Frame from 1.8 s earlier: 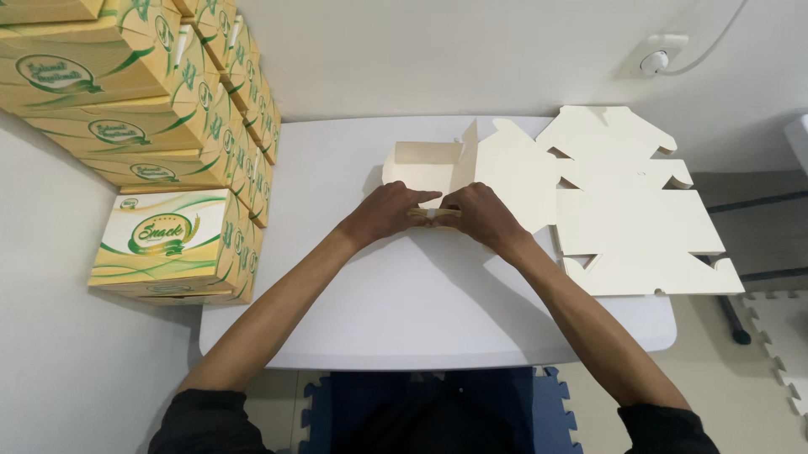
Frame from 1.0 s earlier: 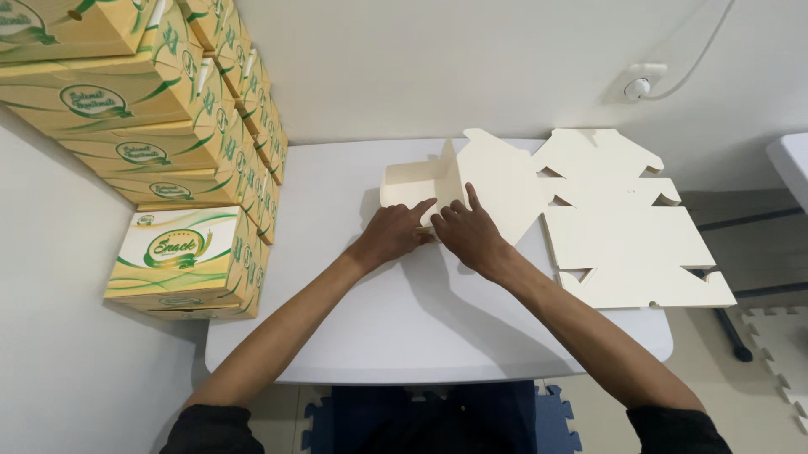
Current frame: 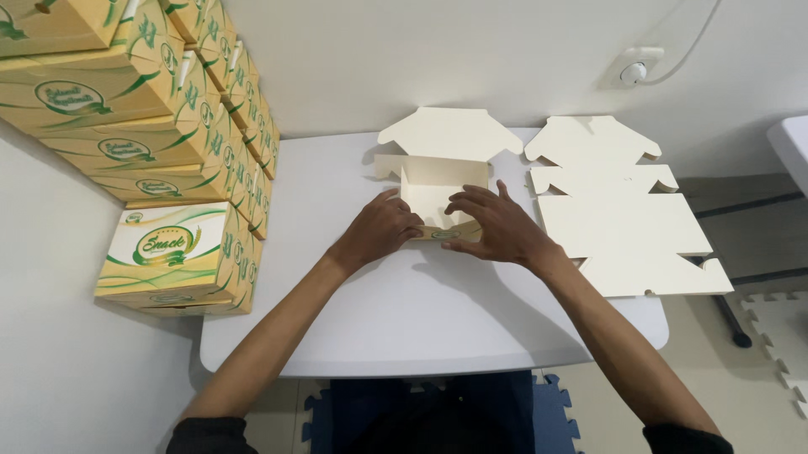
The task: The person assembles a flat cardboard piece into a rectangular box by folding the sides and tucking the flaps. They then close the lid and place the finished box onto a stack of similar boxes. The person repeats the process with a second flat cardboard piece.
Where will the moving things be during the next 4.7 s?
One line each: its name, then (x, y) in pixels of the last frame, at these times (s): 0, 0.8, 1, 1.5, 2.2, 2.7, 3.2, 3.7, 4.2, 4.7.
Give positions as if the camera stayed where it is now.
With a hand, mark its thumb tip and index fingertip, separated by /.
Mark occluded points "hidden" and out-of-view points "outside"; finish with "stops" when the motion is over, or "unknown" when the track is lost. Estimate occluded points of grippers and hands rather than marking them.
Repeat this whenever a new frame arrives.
left hand: (419, 234)/(420, 225) (427, 235)/(426, 217) (427, 234)/(425, 215) (420, 209)/(423, 202) (385, 243)/(414, 226) (419, 226)/(412, 220) (426, 221)/(417, 211) (425, 224)/(420, 213) (432, 224)/(432, 215) (431, 224)/(430, 211)
right hand: (442, 246)/(449, 217) (456, 226)/(461, 215) (455, 225)/(461, 215) (466, 233)/(464, 204) (472, 229)/(468, 221) (457, 223)/(455, 218) stops

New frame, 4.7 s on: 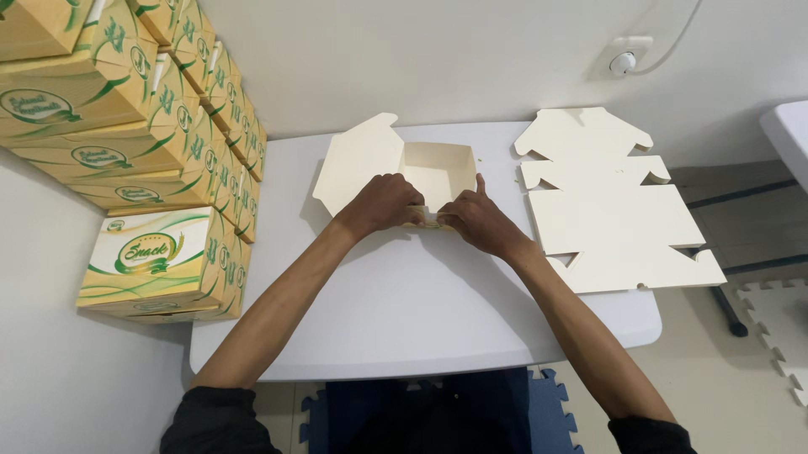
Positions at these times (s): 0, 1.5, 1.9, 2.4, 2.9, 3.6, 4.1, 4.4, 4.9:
yellow and green cardboard snack box: (419, 175) (418, 172) (421, 184) (423, 205) (421, 201) (431, 218) (428, 227) (426, 239) (430, 228)
left hand: (420, 223)/(419, 210) (423, 222)/(423, 214) (407, 229)/(417, 222) (390, 219)/(379, 202) (363, 184)/(348, 184) (363, 177)/(357, 159) (382, 179)/(371, 163) (444, 159)/(447, 119) (448, 144)/(459, 133)
right hand: (440, 222)/(440, 220) (435, 220)/(436, 213) (453, 199)/(454, 176) (460, 198)/(459, 174) (488, 165)/(491, 168) (486, 161)/(494, 157) (468, 167)/(469, 155) (455, 174)/(457, 158) (457, 191)/(458, 181)

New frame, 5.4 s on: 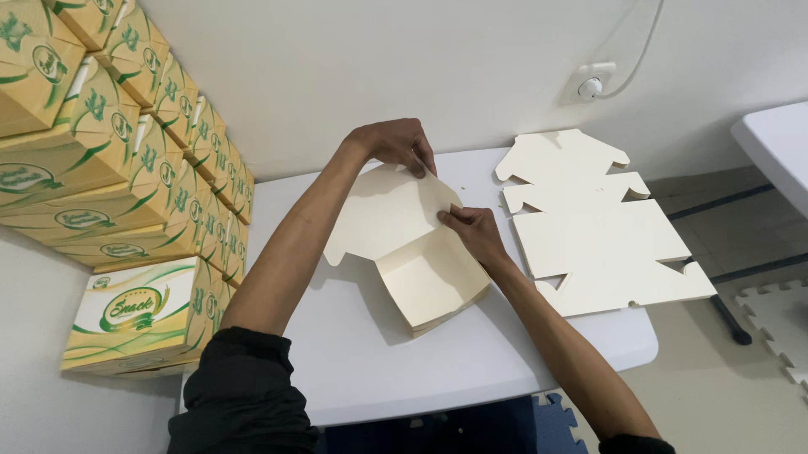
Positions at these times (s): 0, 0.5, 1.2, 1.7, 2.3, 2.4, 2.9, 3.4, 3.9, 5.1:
yellow and green cardboard snack box: (422, 257) (413, 248) (422, 251) (422, 247) (416, 244) (415, 242) (418, 277) (419, 310) (417, 250) (425, 260)
left hand: (421, 179)/(439, 174) (450, 173)/(466, 174) (441, 180)/(469, 159) (441, 180)/(454, 150) (405, 163)/(420, 154) (406, 163)/(420, 154) (406, 157)/(420, 147) (387, 232)/(398, 212) (387, 170)/(393, 150) (389, 171)/(398, 166)
right hand: (438, 218)/(440, 209) (459, 199)/(441, 206) (443, 195)/(441, 199) (450, 192)/(447, 194) (432, 163)/(425, 141) (431, 164)/(425, 143) (418, 153)/(422, 163) (425, 229)/(422, 216) (442, 173)/(432, 151) (445, 173)/(440, 158)

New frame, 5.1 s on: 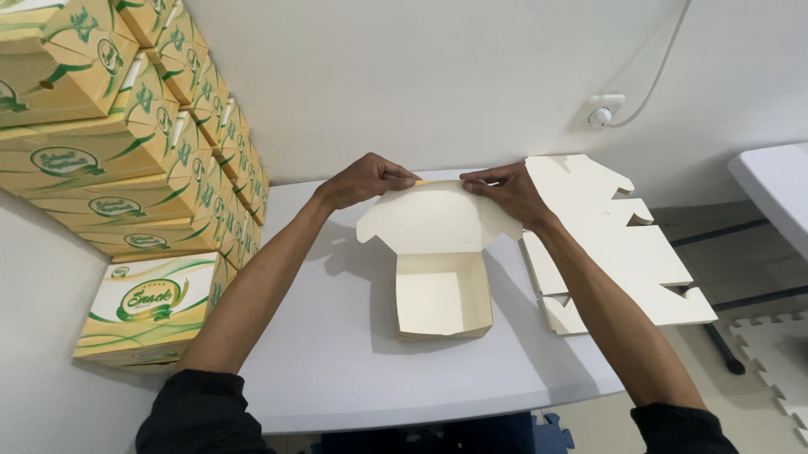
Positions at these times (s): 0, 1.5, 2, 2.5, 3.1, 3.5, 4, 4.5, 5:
yellow and green cardboard snack box: (441, 271) (441, 256) (436, 250) (442, 251) (432, 253) (437, 247) (434, 253) (435, 251) (447, 247)
left hand: (413, 183)/(421, 179) (412, 201)/(415, 182) (407, 198)/(405, 185) (411, 207)/(409, 189) (398, 199)/(397, 198) (387, 182)/(408, 184) (419, 202)/(418, 188) (419, 213)/(417, 204) (428, 212)/(426, 198)
right hand: (466, 189)/(462, 174) (449, 178)/(449, 170) (441, 163)/(449, 174) (424, 169)/(423, 162) (416, 177)/(423, 165) (429, 173)/(432, 160) (417, 165)/(424, 165) (409, 172)/(415, 164) (413, 166)/(417, 160)

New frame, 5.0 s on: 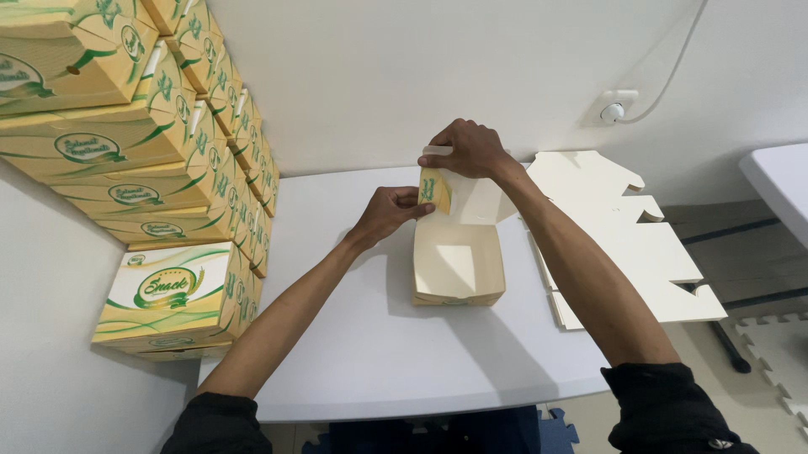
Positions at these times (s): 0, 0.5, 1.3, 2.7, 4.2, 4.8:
yellow and green cardboard snack box: (458, 242) (451, 244) (465, 222) (451, 252) stops
left hand: (440, 207)/(437, 193) (439, 179)/(427, 168) (415, 180)/(412, 163) (409, 233)/(401, 211) (411, 251)/(414, 213) (414, 251)/(413, 212)
right hand: (425, 161)/(429, 155) (419, 153)/(415, 145) (505, 182)/(509, 168) (491, 245)/(491, 209) stops

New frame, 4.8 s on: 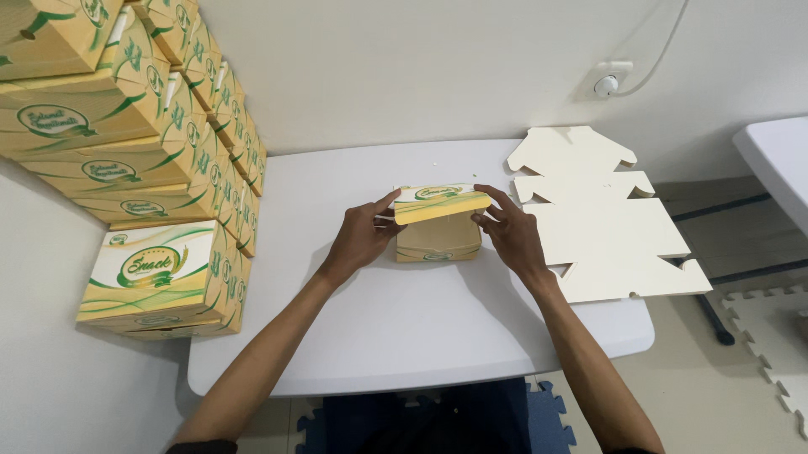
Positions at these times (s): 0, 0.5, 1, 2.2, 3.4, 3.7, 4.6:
left hand: (401, 227)/(400, 188) (397, 226)/(399, 188) (385, 213)/(387, 181) (381, 216)/(388, 184) (406, 230)/(414, 205) (404, 232)/(414, 208) (400, 237)/(415, 215)
right hand: (476, 219)/(477, 186) (472, 220)/(473, 187) (473, 222)/(474, 180) (470, 225)/(467, 188) (465, 230)/(457, 208) (462, 243)/(454, 216) (459, 246)/(454, 223)

